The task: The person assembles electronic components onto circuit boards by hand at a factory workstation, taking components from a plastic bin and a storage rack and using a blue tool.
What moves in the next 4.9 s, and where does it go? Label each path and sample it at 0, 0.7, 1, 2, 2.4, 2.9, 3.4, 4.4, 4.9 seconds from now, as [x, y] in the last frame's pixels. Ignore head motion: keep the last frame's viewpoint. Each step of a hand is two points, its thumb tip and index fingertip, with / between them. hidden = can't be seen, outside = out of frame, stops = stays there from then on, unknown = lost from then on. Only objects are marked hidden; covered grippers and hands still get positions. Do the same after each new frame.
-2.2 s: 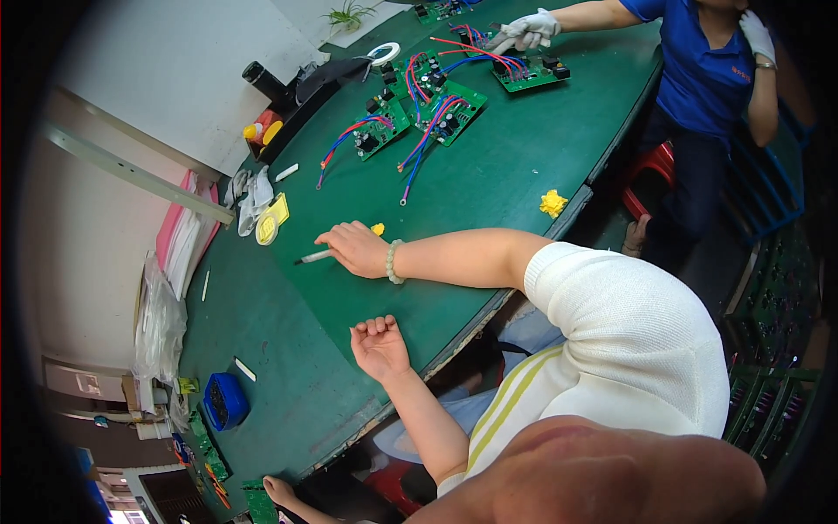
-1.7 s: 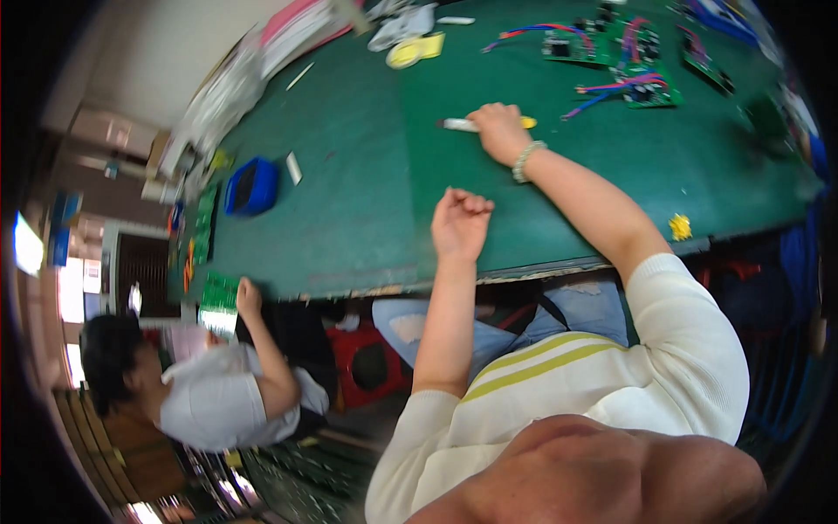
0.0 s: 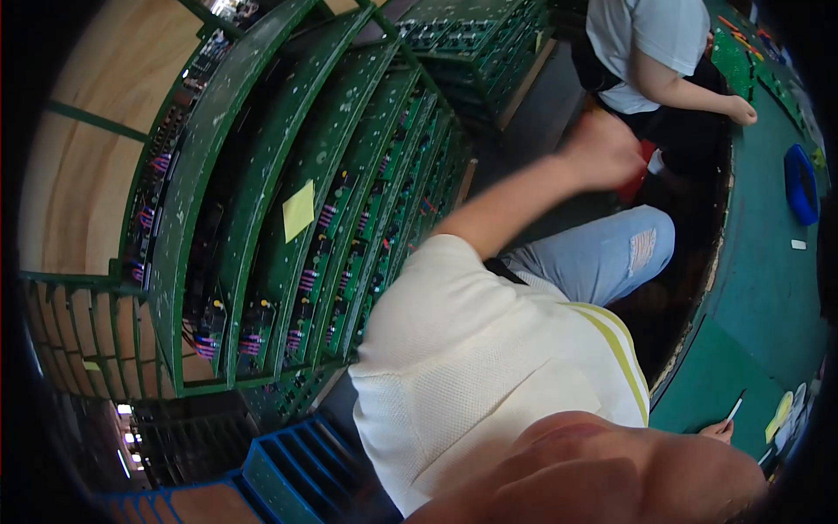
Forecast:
yellow paper tag with tape: [299, 211] [299, 211] [299, 211] [299, 211] [297, 192] [297, 195] [335, 164] [398, 125] [409, 122]
left hand: [646, 185]/[639, 178] [269, 207]/[242, 197] [269, 196]/[254, 181] [306, 155]/[301, 138] [325, 201]/[301, 191] [319, 201]/[302, 195] [309, 148]/[309, 145] [360, 110]/[362, 103] [373, 105]/[373, 99]

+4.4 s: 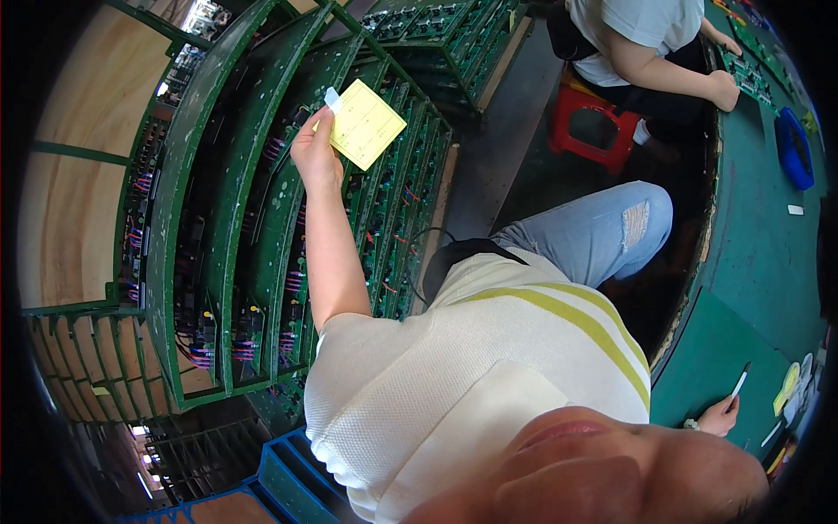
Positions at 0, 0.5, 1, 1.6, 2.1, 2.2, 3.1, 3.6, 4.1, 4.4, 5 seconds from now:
white utility knife: [740, 384] [741, 385] [737, 393] [736, 389] [741, 375] [741, 375] hidden hidden [743, 367] [745, 370] [742, 377]
yellow paper tag with tape: [363, 124] [374, 119] [450, 108] [685, 226] [698, 357] [719, 361] [748, 411] [745, 417] [747, 423] stops
left hand: [328, 113]/[330, 106] [340, 106]/[340, 100] [421, 85]/[422, 83] [686, 190]/[688, 186] [719, 322]/[725, 321] [737, 334]/[743, 333] [760, 400]/[764, 401] [755, 402]/[760, 406] [755, 368]/[771, 379] [737, 213]/[761, 211] [409, 172]/[404, 151]
right hand: [735, 396]/[739, 396] [734, 399]/[739, 400] [730, 405]/[736, 405] [728, 403]/[733, 401] [728, 391]/[734, 387] [728, 389]/[734, 386] [736, 368]/[739, 372] [736, 370]/[739, 375] [734, 371]/[738, 374] [735, 374]/[740, 377] [738, 392]/[743, 389]

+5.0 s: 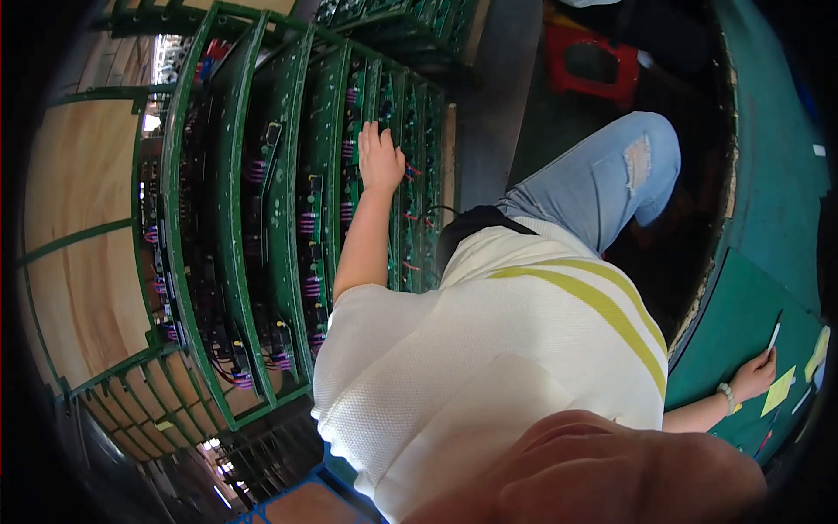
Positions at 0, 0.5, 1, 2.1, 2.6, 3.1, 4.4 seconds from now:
white utility knife: [774, 337] [771, 339] [771, 338] [769, 347] [745, 420] hidden hidden
green circuit board with red and blue wires: [313, 203] [315, 193] [315, 201] [750, 289] [727, 371] [724, 373] [724, 364]
green circuit board with red and blue wires: [316, 269] [316, 269] [316, 269] [745, 167] [766, 279] [762, 262] [762, 262]
left hand: [399, 146]/[388, 126] [337, 184]/[304, 184] [322, 214]/[304, 207] [701, 191]/[728, 223] [723, 318]/[730, 352] [674, 354]/[703, 350] [668, 348]/[687, 356]
right hand: [770, 353]/[775, 350] [767, 356]/[774, 351] [766, 354]/[773, 350] [757, 367]/[763, 364] [738, 419]/[742, 416] [749, 404]/[748, 405] [750, 401]/[748, 401]

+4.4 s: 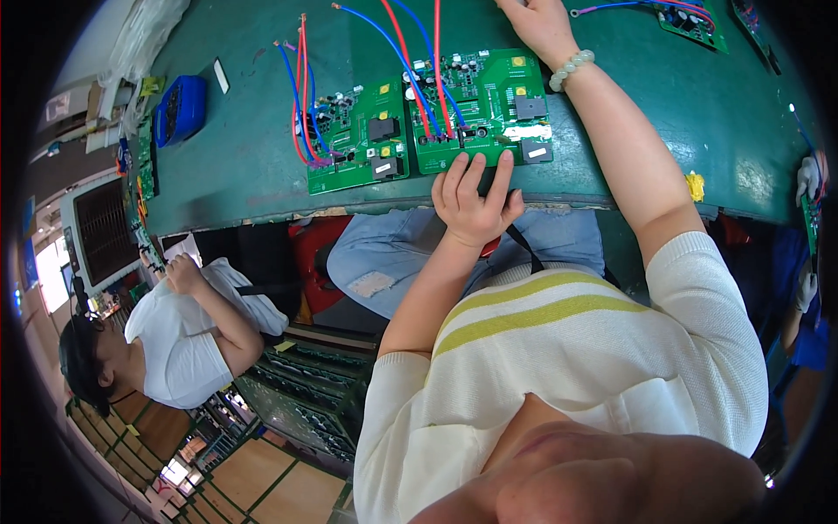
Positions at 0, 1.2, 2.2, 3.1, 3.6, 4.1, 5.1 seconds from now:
white utility knife: hidden outside [551, 43] [556, 47] [543, 19] [554, 76] hidden
green circuit board with red and blue wires: [479, 111] [482, 103] [484, 74] stops
left hand: [516, 189]/[511, 158] [498, 147]/[489, 113] [463, 70]/[417, 33] [461, 71]/[425, 35] [460, 74]/[429, 37] unknown
right hand: outside outside [562, 54]/[563, 41] [564, 56]/[552, 39] [549, 26]/[542, 15] [555, 77]/[578, 85] [525, 8]/[568, 24]

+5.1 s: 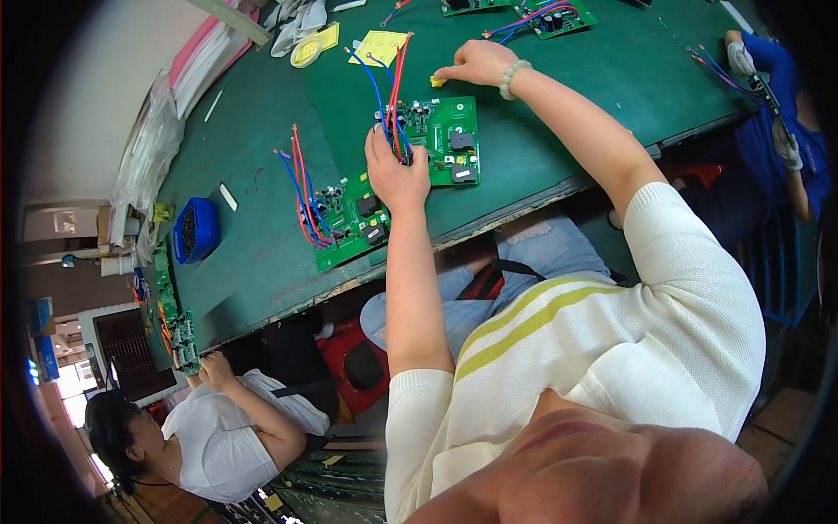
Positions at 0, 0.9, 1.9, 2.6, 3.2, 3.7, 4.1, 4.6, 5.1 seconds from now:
white utility knife: hidden [550, 137] [547, 130] [466, 75] [464, 39] [470, 25] [445, 29] [471, 114] [465, 117]
green circuit board with red and blue wires: [432, 141] [426, 139] [427, 140] [428, 139] [432, 137] [460, 142] [431, 144] [439, 156] [441, 155]
left hand: [412, 148]/[381, 128] [411, 144]/[379, 129] [413, 143]/[380, 128] [410, 144]/[373, 129] [434, 148]/[383, 124] [460, 182]/[459, 146] [373, 170]/[395, 151] [376, 154]/[398, 141] [380, 153]/[396, 131]
right hand: [438, 80]/[474, 77] [472, 152]/[491, 149] [469, 154]/[492, 146] [447, 89]/[491, 98] [449, 54]/[469, 56] [454, 31]/[468, 38] [456, 38]/[443, 39] [475, 120]/[466, 100] [473, 122]/[457, 108]

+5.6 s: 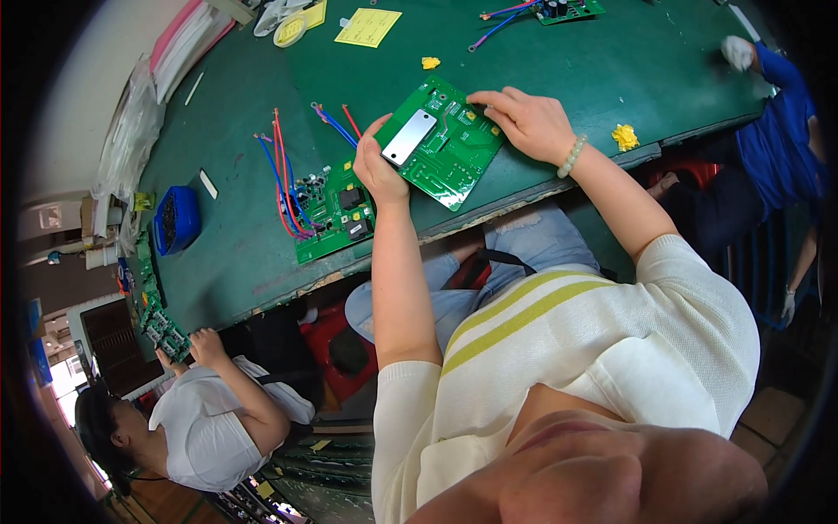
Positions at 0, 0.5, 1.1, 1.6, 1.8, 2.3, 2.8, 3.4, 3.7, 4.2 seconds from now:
white utility knife: [482, 109] [488, 121] [511, 124] [511, 138] [507, 129] [506, 132] [510, 137] [450, 64] [461, 51] [460, 70]
left hand: [368, 139]/[389, 118] [367, 137]/[388, 117] [367, 137]/[387, 120] [370, 135]/[390, 118] [367, 136]/[387, 120] [371, 135]/[391, 120] [371, 133]/[391, 118] [371, 134]/[392, 120] [363, 138]/[392, 124] [357, 145]/[365, 121]
right hand: [493, 111]/[477, 98] [497, 128]/[480, 114] [523, 127]/[508, 115] [522, 145]/[509, 131] [521, 130]/[506, 119] [518, 134]/[501, 121] [521, 142]/[504, 129] [465, 72]/[453, 61] [456, 73]/[439, 50] [469, 112]/[457, 85]

